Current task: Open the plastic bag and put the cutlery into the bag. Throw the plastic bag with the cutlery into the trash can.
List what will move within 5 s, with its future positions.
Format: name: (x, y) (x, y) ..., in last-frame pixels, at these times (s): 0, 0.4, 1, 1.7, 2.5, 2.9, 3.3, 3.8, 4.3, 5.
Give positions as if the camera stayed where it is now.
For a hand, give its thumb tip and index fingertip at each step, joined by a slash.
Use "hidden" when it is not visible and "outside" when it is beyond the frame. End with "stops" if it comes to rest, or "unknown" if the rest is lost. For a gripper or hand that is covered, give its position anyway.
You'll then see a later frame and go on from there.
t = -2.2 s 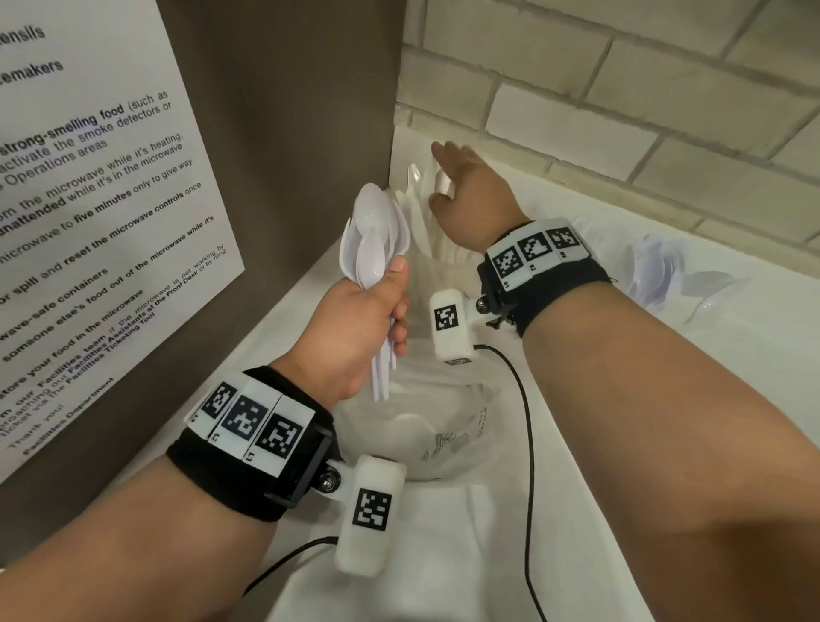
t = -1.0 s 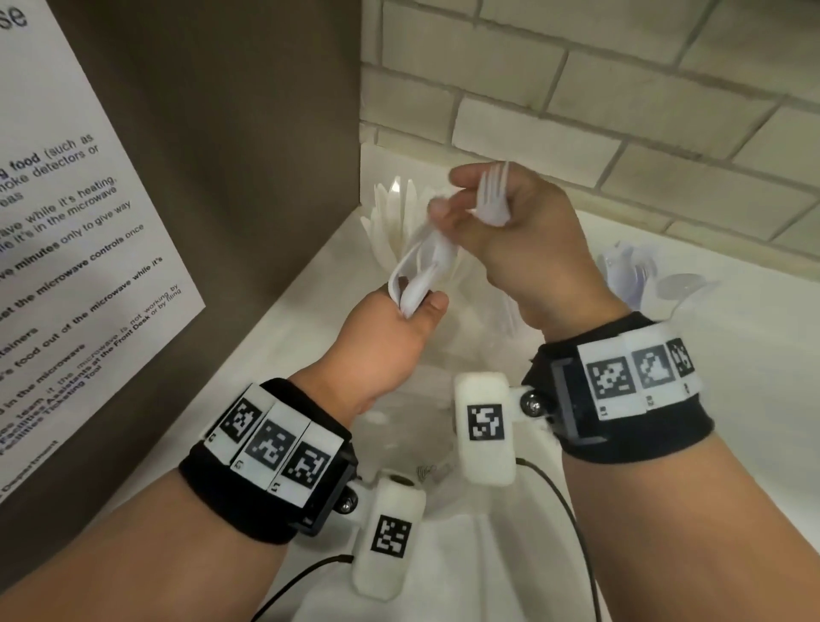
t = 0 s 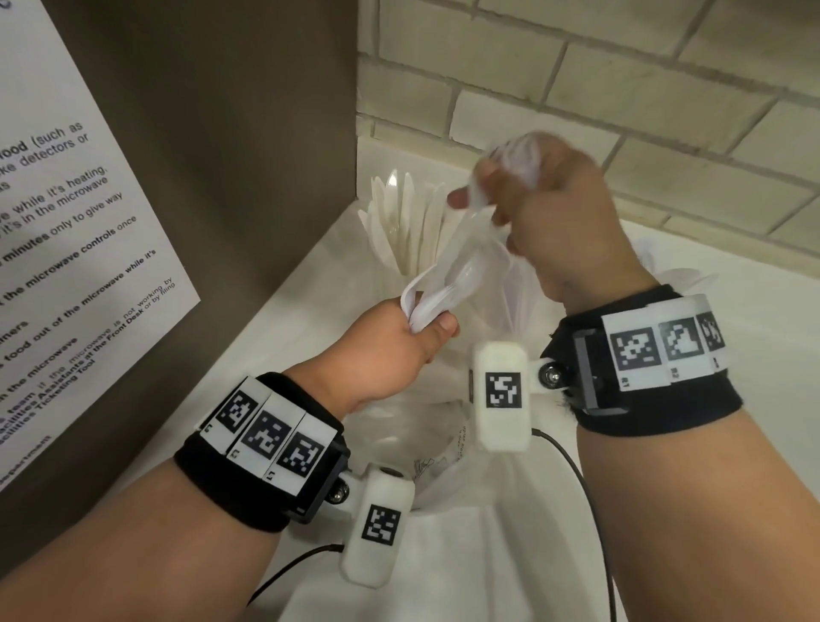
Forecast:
bunch of white plastic spoons: (433, 298) (430, 300) (441, 309) (430, 287) (433, 293) (446, 297) (451, 311) (446, 315) (494, 302) hidden
bunch of white plastic forks: (510, 167) (494, 212) (489, 220) (672, 139) hidden hidden hidden hidden hidden hidden
clear plastic zip bag: (416, 442) (416, 442) (416, 442) (416, 442) (416, 442) (416, 442) (416, 442) (416, 442) (416, 442) (461, 432)
left hand: (453, 314)/(452, 339) (453, 315)/(428, 340) (467, 322)/(432, 343) (466, 290)/(463, 319) (453, 333)/(472, 323) (473, 328)/(492, 324) (474, 337)/(500, 327) (482, 362)/(478, 338) (506, 349)/(491, 376) (465, 500)/(475, 419)
right hand: (486, 157)/(488, 168) (441, 243)/(452, 205) (439, 231)/(446, 217) (649, 116)/(653, 93) (579, 192)/(607, 163) (562, 202)/(549, 189) (493, 252)/(468, 246) (447, 284)/(439, 255) (507, 263)/(500, 246) (685, 276)/(681, 259)

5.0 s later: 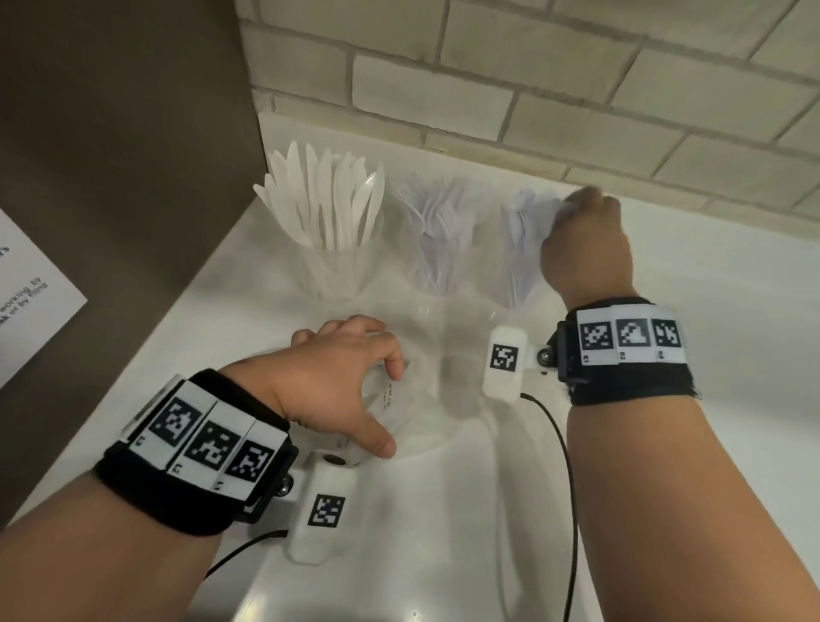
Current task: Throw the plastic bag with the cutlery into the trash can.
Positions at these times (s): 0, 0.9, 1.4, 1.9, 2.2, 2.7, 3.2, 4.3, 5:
clear plastic zip bag: (400, 398) (381, 319) (390, 314) (399, 312) (421, 317) (389, 343) (401, 350) (386, 265) (387, 321)
left hand: (397, 455)/(402, 379) (311, 274)/(340, 285) (361, 347)/(346, 283) (361, 340)/(365, 321) (322, 356)/(327, 327) (290, 325)/(302, 298) (326, 325)/(305, 329) (371, 265)/(367, 292) (369, 292)/(350, 254)
right hand: (577, 219)/(574, 204) (449, 287)/(437, 294) (447, 301)/(471, 250) (445, 310)/(453, 276) (499, 302)/(509, 255) (500, 296)/(450, 276) (467, 321)/(478, 275) (381, 321)/(394, 316) (398, 300)/(382, 293)

